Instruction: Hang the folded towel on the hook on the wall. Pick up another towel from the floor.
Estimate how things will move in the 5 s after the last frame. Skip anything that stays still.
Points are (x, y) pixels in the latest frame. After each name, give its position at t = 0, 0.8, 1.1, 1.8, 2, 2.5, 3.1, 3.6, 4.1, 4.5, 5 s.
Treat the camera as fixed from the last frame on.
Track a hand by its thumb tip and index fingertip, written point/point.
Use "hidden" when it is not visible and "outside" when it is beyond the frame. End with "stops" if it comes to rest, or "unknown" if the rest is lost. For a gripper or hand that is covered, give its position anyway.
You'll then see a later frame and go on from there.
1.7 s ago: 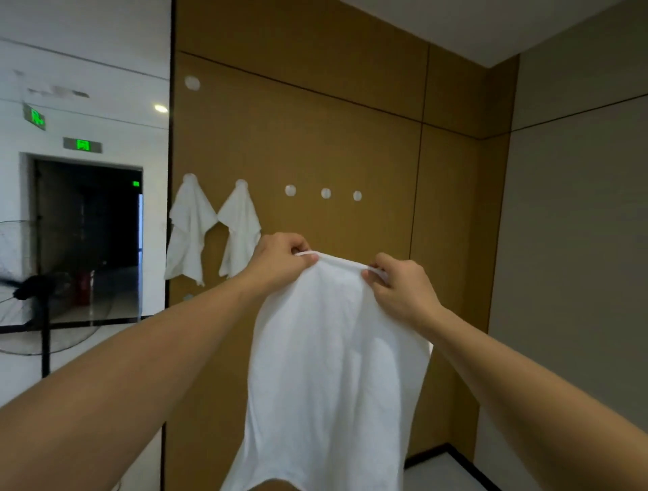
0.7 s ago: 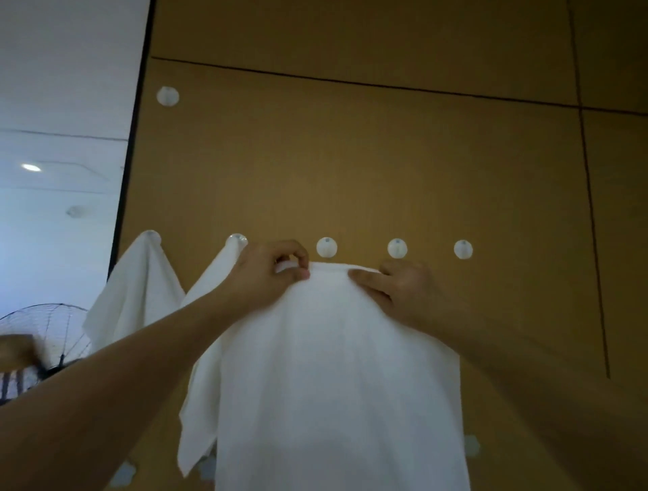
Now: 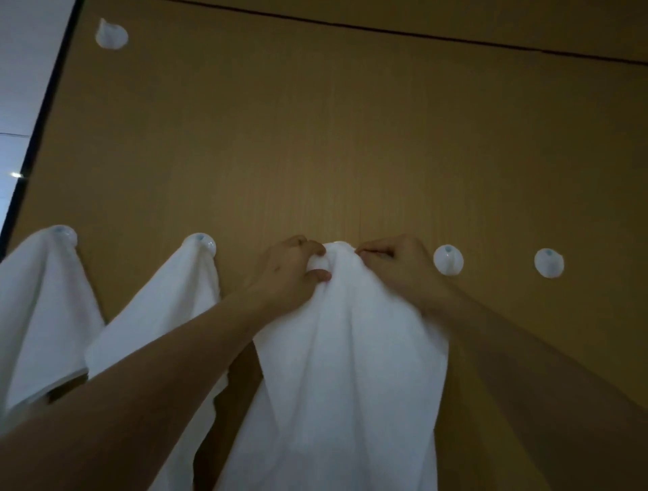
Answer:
white towel: (344, 375) (342, 435) (327, 437) hidden hidden hidden hidden hidden hidden hidden hidden
left hand: (327, 267)/(321, 245) (333, 324)/(330, 327) (325, 347)/(315, 312) unknown
right hand: (364, 253)/(351, 256) (360, 341)/(357, 337) (372, 379)/(377, 350) unknown

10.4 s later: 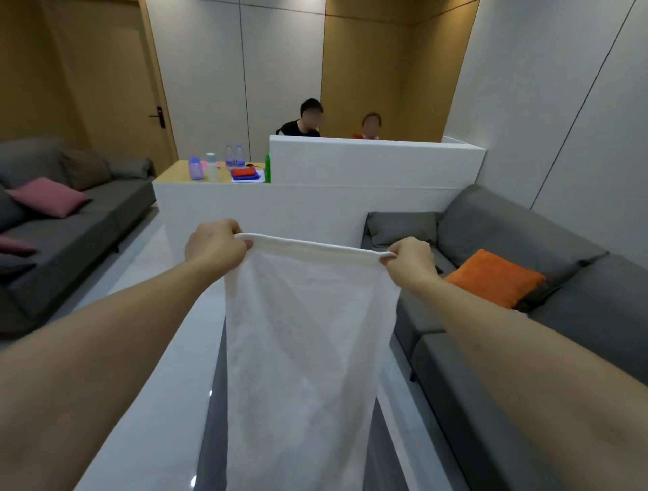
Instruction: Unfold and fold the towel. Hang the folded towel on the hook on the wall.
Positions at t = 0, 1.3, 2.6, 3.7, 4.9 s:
white towel: (306, 364) outside outside outside hidden
left hand: (248, 236)/(242, 238) outside outside outside unknown
right hand: (385, 259)/(386, 269) outside outside outside unknown

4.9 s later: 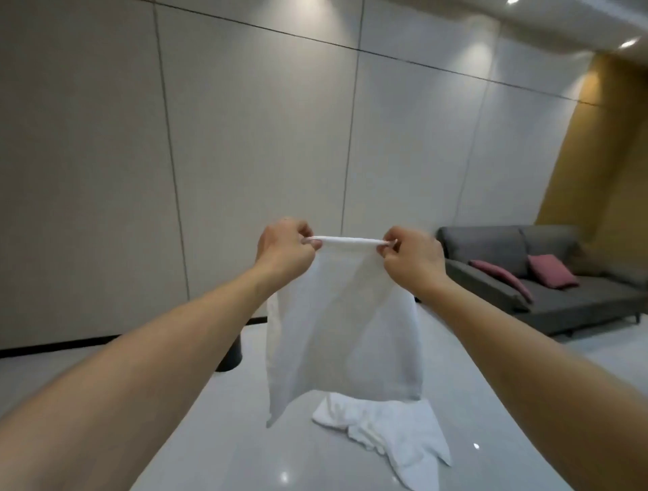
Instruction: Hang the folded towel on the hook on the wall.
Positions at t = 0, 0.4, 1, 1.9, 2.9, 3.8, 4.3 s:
white towel: (344, 324) (143, 295) outside outside outside outside outside
left hand: (317, 239)/(311, 239) (96, 216)/(90, 217) outside outside outside outside unknown
right hand: (384, 242)/(383, 244) (169, 220)/(171, 220) outside outside outside outside outside

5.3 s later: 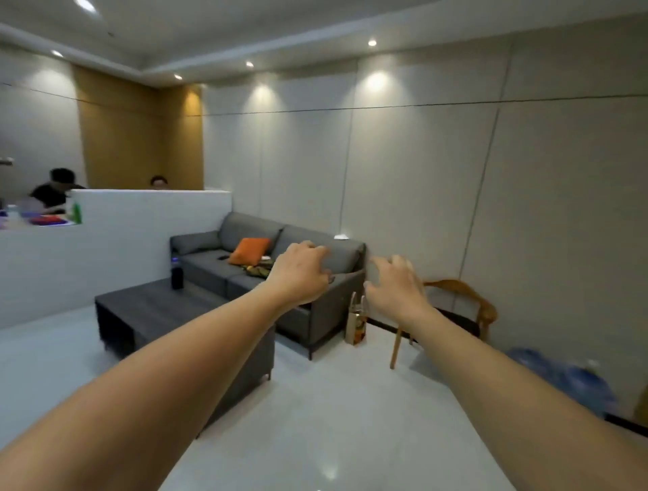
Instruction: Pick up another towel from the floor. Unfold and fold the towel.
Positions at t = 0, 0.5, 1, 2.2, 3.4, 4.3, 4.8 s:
left hand: (329, 270)/(327, 254) (145, 252)/(137, 238) outside outside outside outside outside
right hand: (369, 280)/(372, 261) (190, 256)/(193, 246) (27, 265)/(30, 254) outside outside outside outside

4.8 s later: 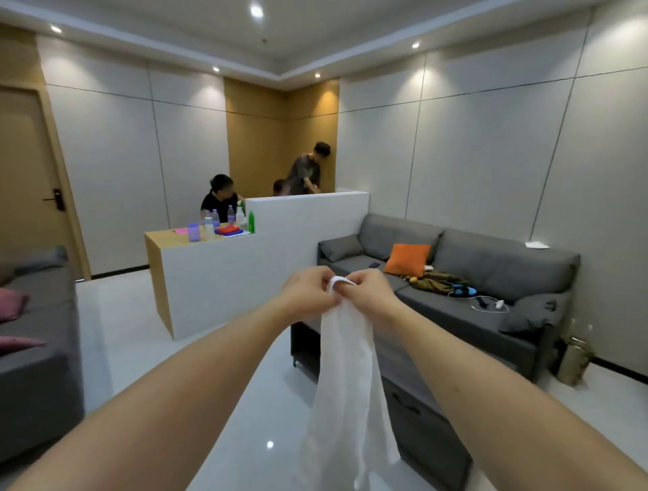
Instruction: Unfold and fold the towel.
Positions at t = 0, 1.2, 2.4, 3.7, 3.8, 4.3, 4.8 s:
white towel: (346, 390) (623, 372) (485, 260) (396, 234) (403, 242) (454, 303) (489, 354)
left hand: (335, 295)/(337, 287) outside (469, 205)/(474, 207) (389, 202)/(386, 201) (398, 215)/(397, 216) (451, 294)/(448, 295) (475, 344)/(475, 348)
right hand: (333, 284)/(342, 299) outside (515, 225)/(521, 227) (427, 200)/(424, 202) (434, 213)/(430, 214) (481, 275)/(478, 277) (505, 322)/(506, 324)

